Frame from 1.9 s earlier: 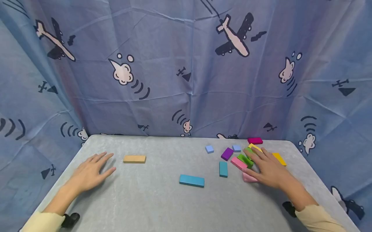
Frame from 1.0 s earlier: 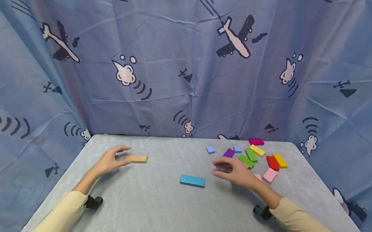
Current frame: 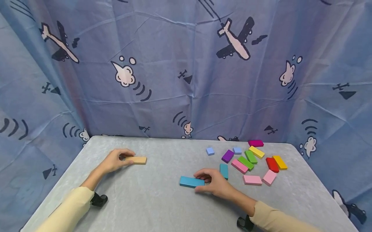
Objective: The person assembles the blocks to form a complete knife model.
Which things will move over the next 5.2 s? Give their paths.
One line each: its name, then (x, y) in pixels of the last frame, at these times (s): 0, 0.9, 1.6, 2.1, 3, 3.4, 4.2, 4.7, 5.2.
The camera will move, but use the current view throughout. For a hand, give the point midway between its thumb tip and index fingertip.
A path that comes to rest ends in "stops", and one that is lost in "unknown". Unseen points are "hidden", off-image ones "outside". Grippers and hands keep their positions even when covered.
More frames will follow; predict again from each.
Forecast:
long blue block: (192, 182) (190, 176) (184, 168) (178, 164) (164, 161) (159, 161) (157, 161) stops
right hand: (201, 182) (198, 176) (192, 169) (186, 164) (173, 162) (168, 161) (165, 162) (165, 161) (177, 158)

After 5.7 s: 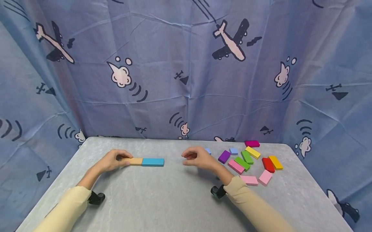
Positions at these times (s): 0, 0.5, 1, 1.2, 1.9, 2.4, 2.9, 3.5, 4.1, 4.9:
short teal block: (220, 172) (220, 172) (220, 172) (220, 172) (220, 171) (219, 171) (221, 168) (220, 169) (215, 166) (202, 163)
right hand: (189, 160) (208, 162) (225, 163) (225, 166) (223, 171) (222, 170) (224, 167) (222, 170) (218, 166) (206, 164)

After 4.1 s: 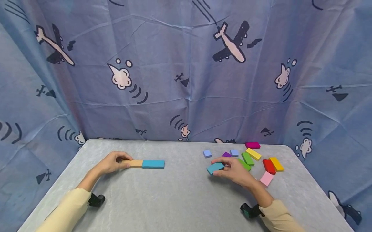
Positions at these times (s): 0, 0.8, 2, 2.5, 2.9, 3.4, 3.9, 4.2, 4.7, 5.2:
short teal block: (216, 168) (203, 166) (176, 163) (172, 164) stops
right hand: (219, 168) (207, 166) (181, 163) (177, 164) (177, 165) (177, 164) (191, 161) (203, 158) (224, 155) (229, 157)

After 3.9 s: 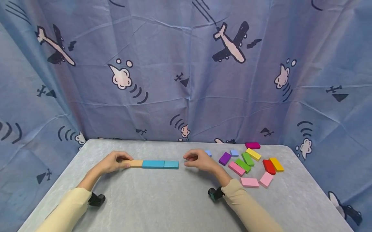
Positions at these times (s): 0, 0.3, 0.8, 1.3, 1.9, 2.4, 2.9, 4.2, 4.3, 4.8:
purple block: (225, 159) (225, 159) (225, 159) (225, 159) (225, 158) (224, 159) (225, 158) (222, 162) (221, 163) (214, 162)
right hand: (191, 161) (203, 158) (224, 155) (229, 157) (227, 159) (227, 159) (228, 157) (222, 163) (221, 164) (214, 162)

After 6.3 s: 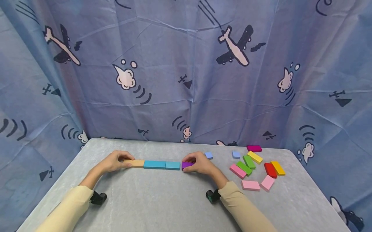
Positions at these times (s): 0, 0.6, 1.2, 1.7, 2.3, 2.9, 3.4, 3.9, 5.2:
light pink block: (251, 185) (251, 185) (251, 185) (251, 185) (251, 185) (251, 185) (251, 185) (251, 186) (232, 175)
right hand: (189, 166) (187, 167) (187, 167) (201, 164) (231, 168) (250, 178) (252, 185) (251, 186) (233, 173)

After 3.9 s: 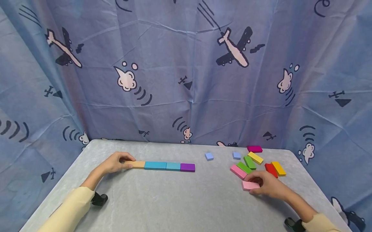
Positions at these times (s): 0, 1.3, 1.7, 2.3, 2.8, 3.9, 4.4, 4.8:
light pink block: (251, 186) (233, 175) (223, 172) (209, 169) (204, 168) stops
right hand: (252, 187) (234, 174) (225, 171) (211, 169) (206, 169) (213, 164) (234, 165) (242, 168)

